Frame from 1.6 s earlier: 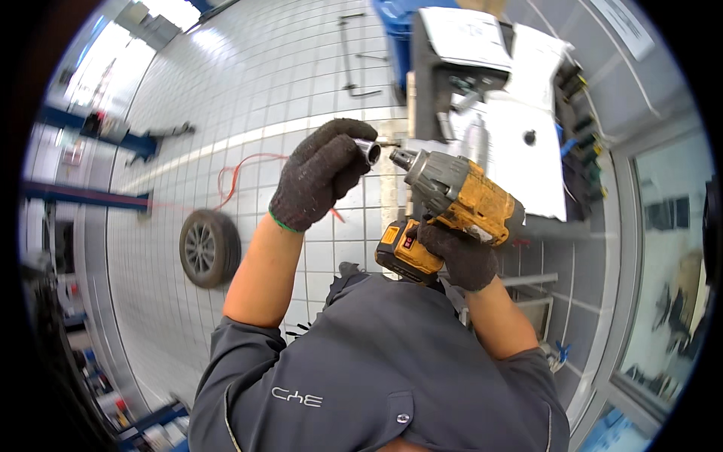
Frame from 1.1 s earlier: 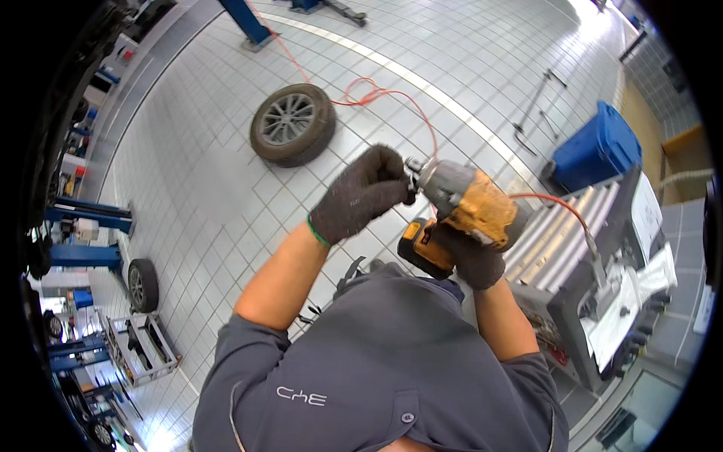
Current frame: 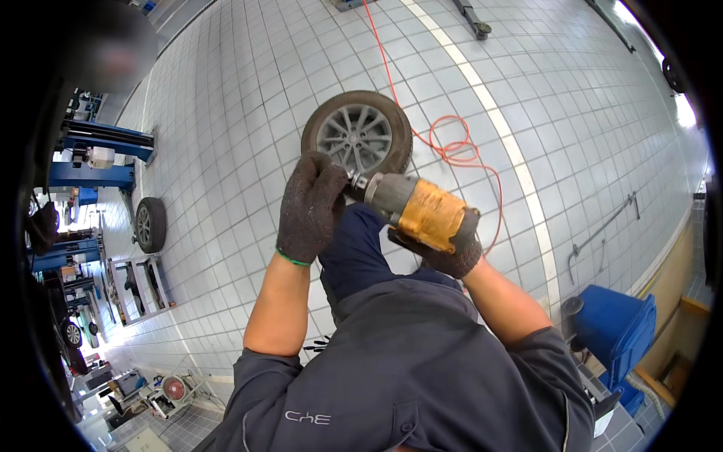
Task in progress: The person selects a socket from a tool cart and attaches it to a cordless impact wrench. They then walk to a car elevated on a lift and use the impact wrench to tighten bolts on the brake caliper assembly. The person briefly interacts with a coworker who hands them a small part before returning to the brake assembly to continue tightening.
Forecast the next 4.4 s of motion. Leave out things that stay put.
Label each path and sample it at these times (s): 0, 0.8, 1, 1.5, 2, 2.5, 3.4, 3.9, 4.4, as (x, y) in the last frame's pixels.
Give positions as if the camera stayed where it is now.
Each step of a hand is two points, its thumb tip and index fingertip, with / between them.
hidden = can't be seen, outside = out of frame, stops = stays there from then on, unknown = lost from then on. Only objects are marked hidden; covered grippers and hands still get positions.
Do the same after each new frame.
yellow cordless impact wrench: (420, 211) (252, 9) (264, 15) outside outside outside outside outside outside
short metal socket: (348, 181) (209, 4) (217, 6) outside outside outside outside outside outside
left hand: (343, 173)/(342, 170) outside outside outside outside (132, 26)/(135, 27) unknown
right hand: (400, 234)/(396, 215) (236, 28)/(224, 19) (254, 32)/(236, 24) outside outside outside outside outside outside

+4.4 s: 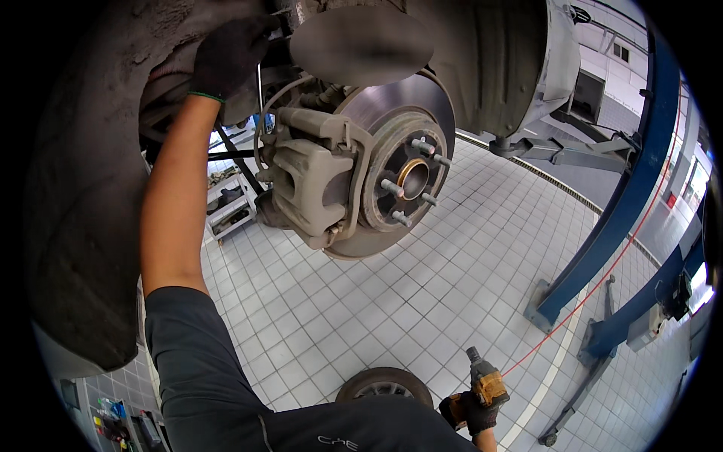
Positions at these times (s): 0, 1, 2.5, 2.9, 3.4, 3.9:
yellow cordless impact wrench: (487, 385) (492, 367) (485, 372) (476, 378) (462, 378) (459, 377)
short metal socket: (472, 354) (475, 336) (468, 343) (459, 349) (443, 349) (442, 340)
left hand: (266, 38)/(274, 22) (260, 43)/(269, 34) (267, 40)/(262, 19) (257, 33)/(254, 10) (261, 38)/(259, 18) (216, 124)/(206, 102)
right hand: (463, 396)/(471, 387) (470, 377)/(476, 373) (464, 385)/(471, 371) (454, 392)/(461, 377) (438, 394)/(447, 388) (426, 387)/(437, 372)

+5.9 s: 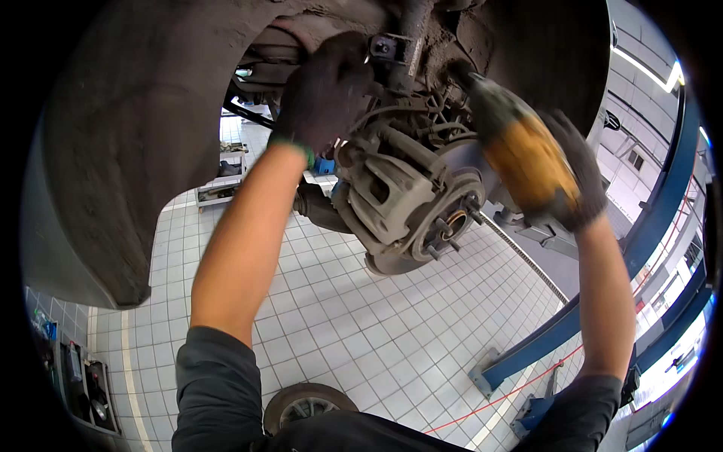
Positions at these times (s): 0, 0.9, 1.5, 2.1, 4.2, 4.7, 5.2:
yellow cordless impact wrench: (522, 153) (423, 79) (417, 83) (450, 97) (428, 407) (425, 405) (433, 410)
short metal socket: (459, 70) (379, 54) (389, 57) (400, 61) (431, 377) (426, 375) (430, 381)
left hand: (374, 92)/(372, 64) (376, 57)/(382, 37) (387, 64)/(389, 45) (379, 79)/(384, 40) unknown
right hand: (510, 175)/(502, 137) (428, 103)/(429, 80) (440, 78)/(429, 55) (459, 110)/(456, 77) (412, 414)/(426, 404) (410, 412)/(417, 400) (416, 416)/(422, 404)

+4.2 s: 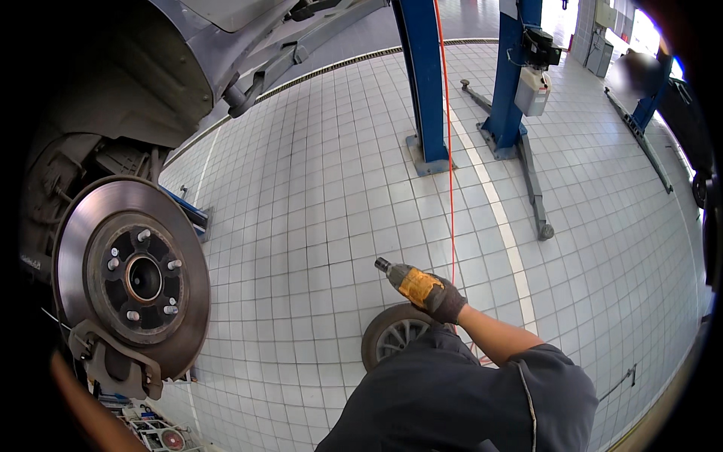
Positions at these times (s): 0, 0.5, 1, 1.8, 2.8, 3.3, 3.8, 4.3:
yellow cordless impact wrench: (416, 285) (412, 286) (421, 283) (420, 280) (411, 413) outside outside outside
short metal socket: (382, 264) (376, 267) (385, 269) (386, 273) outside outside outside hidden
right hand: (413, 305)/(410, 285) (410, 307)/(401, 292) (417, 305)/(408, 291) (422, 303)/(406, 286) (422, 416)/(410, 411) outside outside outside

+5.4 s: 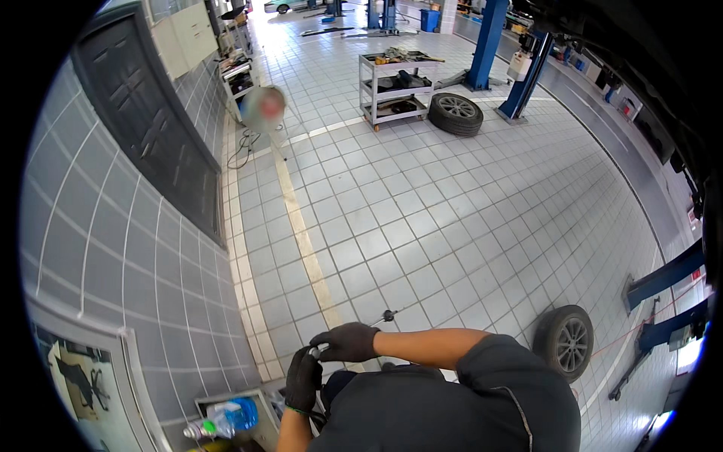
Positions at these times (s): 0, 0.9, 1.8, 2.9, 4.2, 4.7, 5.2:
chrome ratchet wrench: (315, 351) (344, 112) (328, 50) (344, 24) (377, 7) (385, 3) (402, 3)
left hand: (309, 358)/(316, 353) (317, 114)/(319, 119) (323, 49)/(324, 53) (340, 22)/(341, 22) (374, 4)/(375, 5) (383, 2)/(384, 1) (399, 0)/(400, 1)
right hand: (321, 360)/(317, 345) (342, 109)/(344, 107) (328, 43)/(328, 47) (344, 22)/(343, 23) (378, 5)/(377, 6) (386, 3)/(385, 4) (402, 2)/(401, 3)

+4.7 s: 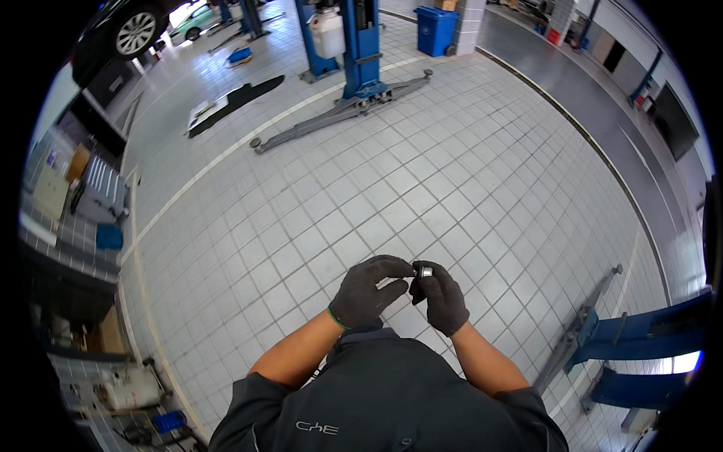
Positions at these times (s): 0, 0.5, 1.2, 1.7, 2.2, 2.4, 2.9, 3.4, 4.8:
chrome ratchet wrench: (424, 278) (485, 122) (501, 64) hidden hidden hidden (474, 25) (459, 14) outside
left hand: (402, 285)/(410, 269) (474, 112)/(475, 110) outside outside outside outside outside outside outside
right hand: (430, 277)/(418, 268) (486, 121)/(476, 123) (502, 57)/(498, 61) (507, 42)/(504, 43) (497, 36)/(495, 39) (486, 30)/(484, 33) (474, 21)/(472, 24) (459, 12)/(458, 14) outside

